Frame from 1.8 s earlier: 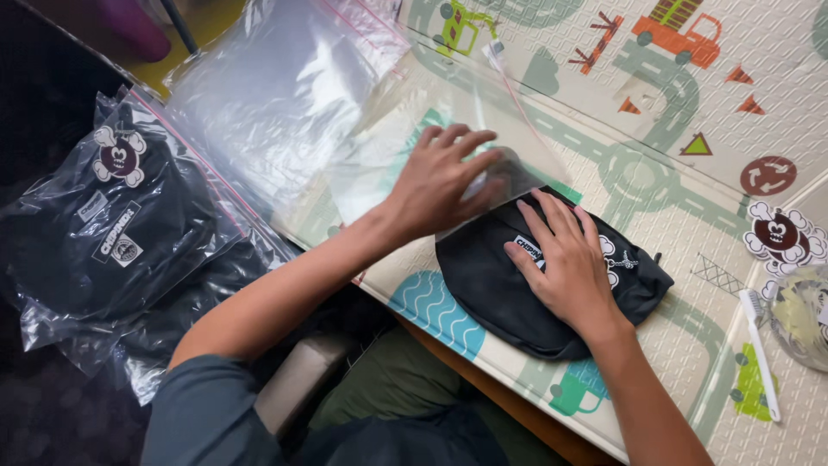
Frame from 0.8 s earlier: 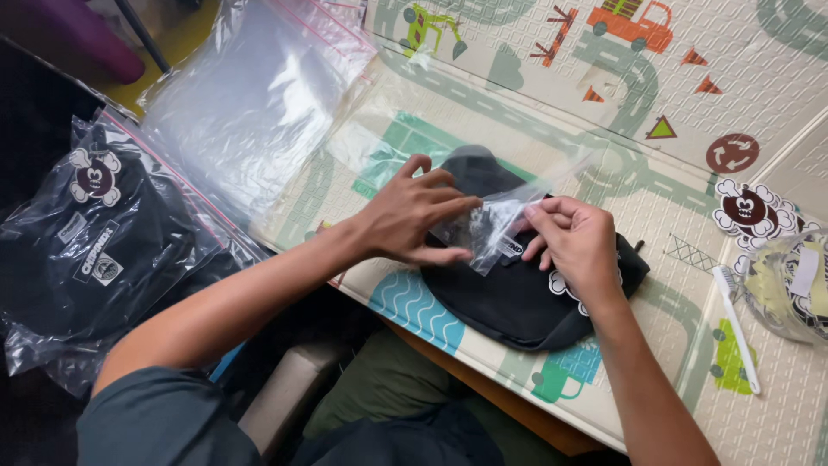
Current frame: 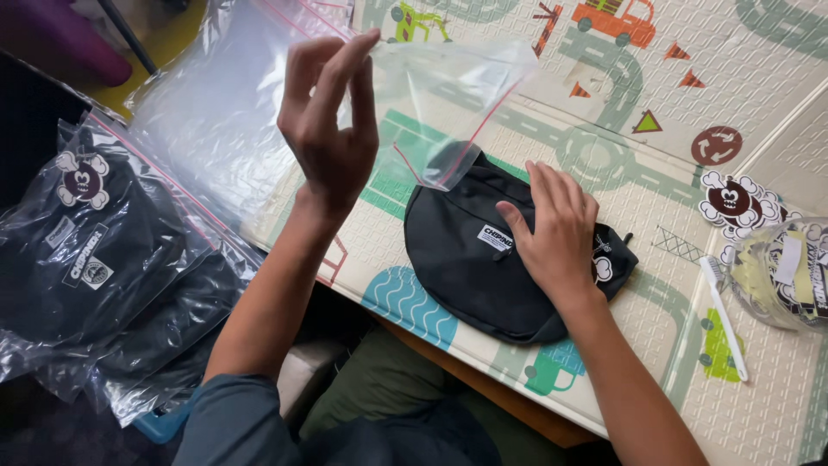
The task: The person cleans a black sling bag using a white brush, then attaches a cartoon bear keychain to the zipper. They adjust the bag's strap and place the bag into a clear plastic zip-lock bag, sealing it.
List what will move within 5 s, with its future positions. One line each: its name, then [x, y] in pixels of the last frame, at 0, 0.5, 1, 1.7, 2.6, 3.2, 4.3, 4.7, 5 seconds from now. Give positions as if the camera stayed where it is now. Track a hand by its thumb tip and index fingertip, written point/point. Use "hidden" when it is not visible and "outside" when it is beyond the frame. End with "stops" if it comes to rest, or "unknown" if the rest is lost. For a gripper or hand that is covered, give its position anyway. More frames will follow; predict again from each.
black sling bag with skull tag: [507, 256] [507, 282] [526, 263] [542, 226] [538, 211] [518, 187] [506, 165] [492, 172] [484, 185]
clear zip-lock bag: [446, 110] [450, 116] [460, 129] [455, 157] [455, 148] [412, 125] [459, 129] [484, 167] [493, 189]
left hand: [360, 53]/[371, 35] [428, 129]/[447, 139] [409, 211]/[482, 159] [449, 263]/[540, 209] [489, 210]/[560, 158] [456, 175]/[504, 80] [495, 212]/[579, 145] [552, 268]/[635, 196] [609, 253]/[657, 192]
right hand: [501, 205]/[528, 166] [494, 232]/[503, 220] [528, 201]/[534, 197] [553, 179]/[576, 180] [591, 207]/[619, 193] [605, 213]/[591, 182] [569, 206]/[555, 167] [542, 202]/[534, 183] [574, 191]/[563, 165]

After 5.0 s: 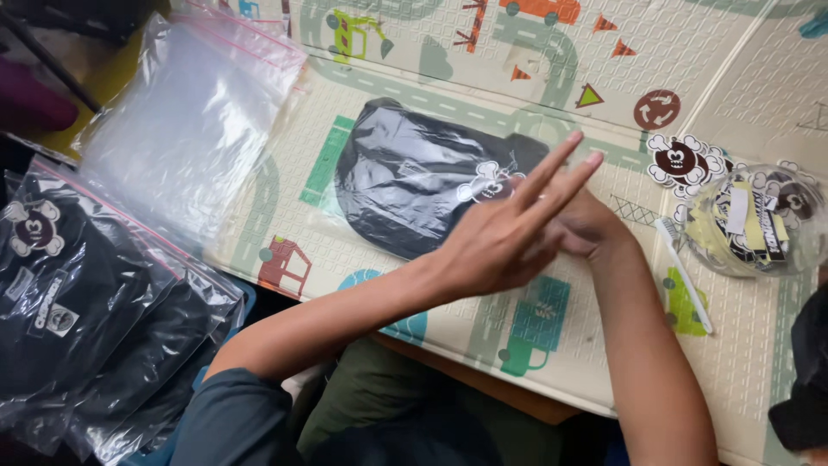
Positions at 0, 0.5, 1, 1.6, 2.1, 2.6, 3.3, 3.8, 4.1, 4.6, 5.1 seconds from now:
black sling bag with skull tag: [437, 179] [451, 175] [454, 166] stops
clear zip-lock bag: [433, 181] [461, 178] [467, 173] stops
long yellow-backed sticker: hidden hidden hidden hidden hidden hidden hidden hidden hidden [797, 202] [796, 237]
left hand: [559, 228]/[589, 163] [540, 236]/[540, 173] [565, 193]/[574, 158] [565, 202]/[573, 169] [565, 203]/[575, 170] [564, 205]/[574, 170] [564, 206]/[575, 171] [565, 207]/[575, 171] [568, 204]/[580, 170] [577, 198]/[586, 174] [576, 200]/[586, 176]
right hand: [523, 173]/[512, 149] [646, 151]/[644, 145] [766, 220]/[759, 203] [759, 226]/[743, 215] [755, 228]/[740, 222] [743, 226]/[729, 218] [734, 219]/[739, 205] [725, 219]/[726, 206] [753, 190]/[749, 194] [820, 182]/outside [823, 214]/[827, 218]

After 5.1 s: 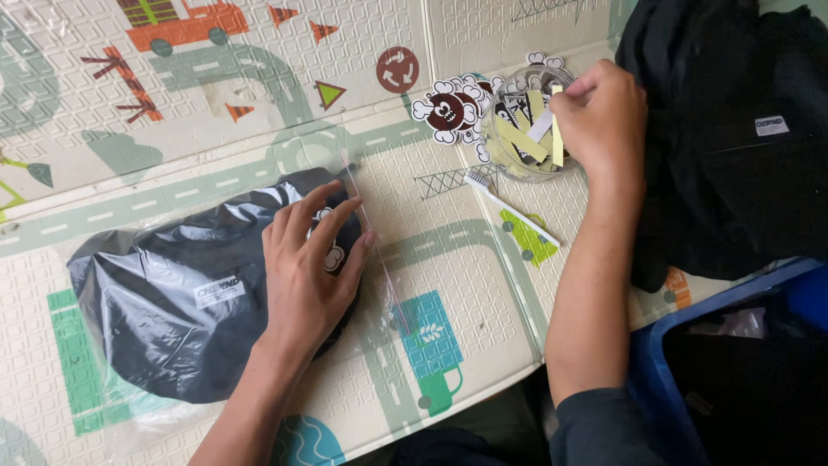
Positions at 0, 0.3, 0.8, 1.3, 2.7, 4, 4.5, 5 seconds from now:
clear zip-lock bag: [235, 290] [235, 290] [235, 290] [235, 290] [235, 290] [222, 297] [183, 324] [156, 337]
long yellow-backed sticker: [558, 129] [555, 128] [566, 93] [555, 119] [599, 80] [452, 140] hidden hidden
small square logo sticker: hidden hidden hidden hidden [556, 107] [409, 170] hidden hidden
left hand: [369, 234]/[361, 206] [369, 234]/[361, 206] [370, 237]/[362, 206] [372, 237]/[365, 206] [371, 237]/[363, 207] [344, 233]/[335, 239] [314, 236]/[307, 242] [288, 238]/[289, 241]
right hand: [563, 100]/[567, 102] [560, 103]/[564, 102] [573, 103]/[574, 100] [534, 138]/[540, 135] [579, 104]/[577, 74] [419, 156]/[410, 149] [326, 233]/[328, 232] [304, 247]/[309, 242]

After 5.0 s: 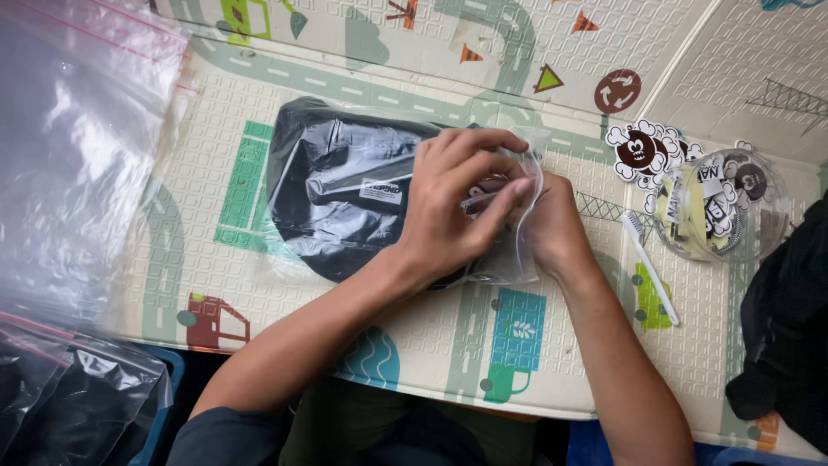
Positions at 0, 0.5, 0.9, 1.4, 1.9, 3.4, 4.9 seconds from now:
left hand: [528, 178]/[520, 182] [479, 137]/[493, 110] [512, 229]/[521, 162] [509, 235]/[522, 158] [508, 237]/[520, 162] [517, 240]/[521, 165] [510, 241]/[519, 168]
right hand: [481, 195]/[483, 194] [521, 188]/[514, 158] [553, 155]/[547, 158] [532, 149]/[543, 116] [522, 157]/[531, 120] [533, 133]/[532, 132] [534, 146]/[534, 147]

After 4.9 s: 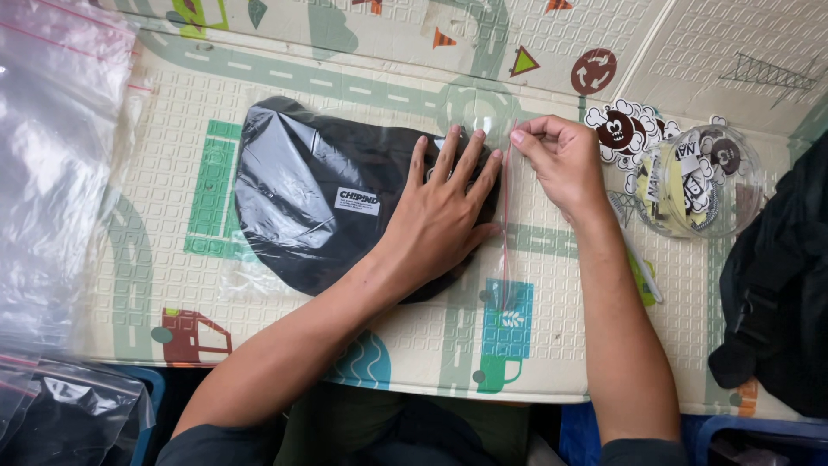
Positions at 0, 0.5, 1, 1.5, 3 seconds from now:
right hand: [513, 132]/[514, 133] [513, 138]/[511, 138] [514, 142]/[512, 147] [514, 149]/[511, 153] [516, 168]/[511, 177]

